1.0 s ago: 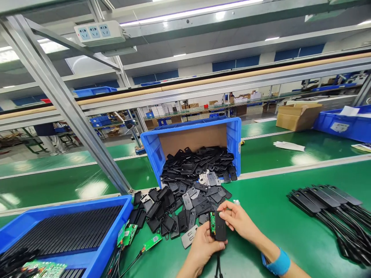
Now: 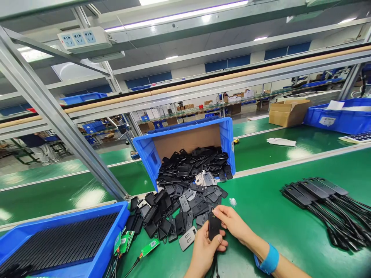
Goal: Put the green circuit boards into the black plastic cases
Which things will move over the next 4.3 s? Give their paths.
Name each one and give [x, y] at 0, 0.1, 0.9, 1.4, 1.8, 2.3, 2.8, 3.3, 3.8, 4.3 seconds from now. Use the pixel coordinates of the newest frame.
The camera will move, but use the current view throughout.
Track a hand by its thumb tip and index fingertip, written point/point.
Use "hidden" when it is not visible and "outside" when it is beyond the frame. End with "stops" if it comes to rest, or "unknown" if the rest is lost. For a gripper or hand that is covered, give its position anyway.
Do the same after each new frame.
black plastic case lid: [214, 226] [214, 224] [252, 194] [265, 201] stops
green circuit board with cable: [150, 247] [150, 247] [187, 230] [207, 221] [210, 207] [209, 216] [206, 220] [205, 224] stops
black plastic case shell: hidden hidden hidden hidden [171, 215] [206, 222] [205, 222] [204, 225] stops
green circuit board with cable: hidden hidden hidden [155, 241] [168, 256] stops
left hand: [224, 234]/[221, 223] [225, 237]/[218, 218] [157, 249]/[164, 226] [175, 244]/[181, 226] [174, 219]/[174, 209] [207, 220]/[207, 211] [209, 221]/[204, 209] [203, 217]/[203, 214] [202, 218]/[201, 215] [206, 219]/[206, 218]
right hand: [212, 209]/[214, 219] [213, 211]/[211, 211] [252, 199]/[245, 190] [207, 246]/[194, 235] [215, 218]/[206, 213] [219, 220]/[209, 210] [218, 226]/[206, 222] [214, 229]/[216, 230] [212, 231]/[217, 243] [210, 233]/[221, 244]

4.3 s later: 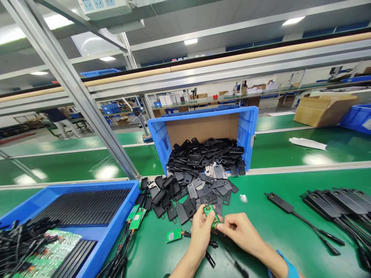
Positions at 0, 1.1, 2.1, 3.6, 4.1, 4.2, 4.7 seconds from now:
black plastic case lid: hidden hidden [230, 201] [224, 219] [224, 219] [220, 210] [266, 195]
left hand: [215, 210]/[215, 209] [223, 221]/[221, 225] [218, 214]/[213, 203] [233, 230]/[230, 220] [232, 227]/[228, 213] [232, 230]/[225, 206] [211, 218]/[214, 203]
right hand: [217, 224]/[228, 236] [227, 211]/[227, 217] [225, 203]/[227, 202] [224, 205]/[224, 206] [221, 208]/[220, 211] [218, 215]/[216, 201] [259, 201]/[255, 195]

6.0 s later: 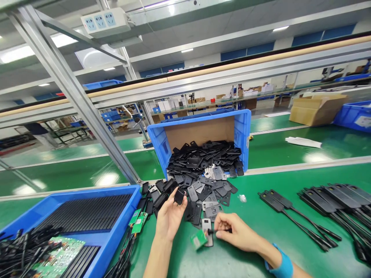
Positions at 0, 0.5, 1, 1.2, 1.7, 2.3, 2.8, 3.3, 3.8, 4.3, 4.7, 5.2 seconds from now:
green circuit board with cable: [199, 239] [198, 219] [202, 202] [203, 204] [207, 205] [206, 210] [206, 214] [206, 215] [206, 214] [213, 221] [215, 223] [214, 225]
black plastic case shell: [179, 197] [180, 203] [201, 211] [202, 212] [204, 210] [205, 212] [206, 214] [206, 215] [206, 213] [213, 222] [214, 224] [214, 226]
left hand: [175, 198]/[178, 188] [177, 198]/[178, 191] [200, 205]/[199, 195] [203, 208]/[200, 195] [206, 209]/[203, 195] [206, 206]/[205, 198] [208, 208]/[208, 204] [207, 209]/[207, 206] [210, 210]/[208, 206] [222, 221]/[220, 216] [220, 226]/[222, 219] [221, 226]/[224, 222]
right hand: [219, 236]/[218, 235] [213, 218]/[215, 219] [217, 213]/[219, 212] [218, 210]/[220, 213] [224, 214]/[219, 213] [223, 218]/[213, 215] [216, 223]/[219, 228] [215, 221]/[221, 229] [216, 220]/[223, 228] [220, 218]/[215, 220] [219, 219]/[217, 223] [220, 219]/[219, 224]

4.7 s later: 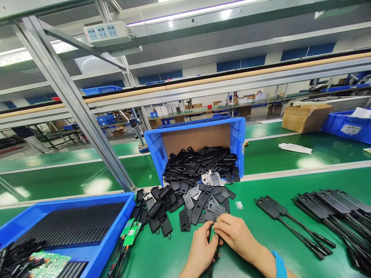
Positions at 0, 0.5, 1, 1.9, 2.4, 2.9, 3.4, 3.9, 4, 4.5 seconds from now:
green circuit board with cable: [212, 232] [211, 235] [207, 227] [210, 224] hidden hidden hidden hidden hidden hidden
black plastic case lid: hidden hidden [231, 194] [218, 222] [215, 225] [216, 229] [236, 207] [260, 205] [268, 209] [268, 209]
left hand: [217, 235]/[219, 228] [218, 236]/[221, 232] [213, 220]/[211, 218] [227, 242]/[220, 222] [228, 242]/[223, 226] [228, 238]/[225, 230] [221, 243]/[214, 210] [217, 233]/[213, 212] [205, 223]/[204, 209] [150, 219]/[147, 208]
right hand: [217, 228]/[214, 232] [217, 228]/[216, 233] [239, 202]/[234, 203] [219, 215]/[216, 209] [217, 220]/[215, 212] [218, 213]/[219, 224] [241, 216]/[237, 201] [262, 206]/[256, 195] [250, 207]/[245, 197] [228, 224]/[223, 223]

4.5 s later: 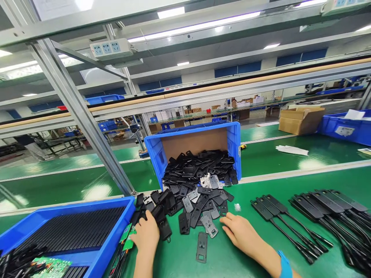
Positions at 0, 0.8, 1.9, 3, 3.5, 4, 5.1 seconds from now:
green circuit board with cable: [129, 240] hidden [214, 210] [209, 220] [207, 220] stops
left hand: [150, 223]/[147, 212] [177, 219]/[177, 207] [167, 210]/[168, 210] [206, 223]/[203, 212] [208, 224]/[205, 212] [204, 218]/[203, 210] [207, 219]/[204, 213]
right hand: [226, 225]/[221, 225] [213, 245]/[207, 244] [218, 212]/[220, 223] [218, 222]/[211, 214] [217, 225]/[210, 220] [215, 230]/[206, 224] [212, 232]/[206, 224]

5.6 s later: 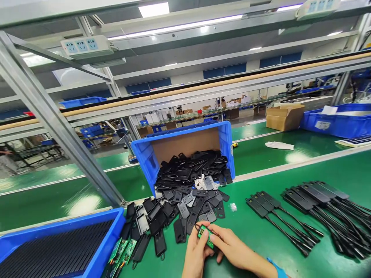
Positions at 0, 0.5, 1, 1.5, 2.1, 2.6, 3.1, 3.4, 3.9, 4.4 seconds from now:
green circuit board with cable: [206, 236] [206, 236] [208, 225] [206, 230] [204, 234] [204, 237] [201, 232] [200, 234] [200, 233] [207, 237]
left hand: [208, 229]/[209, 225] [206, 228]/[207, 224] [209, 230]/[205, 220] [210, 232]/[203, 222] [205, 227]/[206, 224] [208, 231]/[208, 227] [200, 226]/[200, 223] [200, 226]/[200, 224] [201, 226]/[201, 224] [214, 238]/[216, 239]
right hand: [209, 236]/[201, 225] [210, 238]/[203, 225] [215, 226]/[209, 219] [216, 233]/[209, 228] [213, 238]/[208, 226] [209, 239]/[199, 226] [213, 242]/[218, 250] [210, 241]/[216, 250] [207, 242]/[217, 253] [212, 234]/[208, 236]

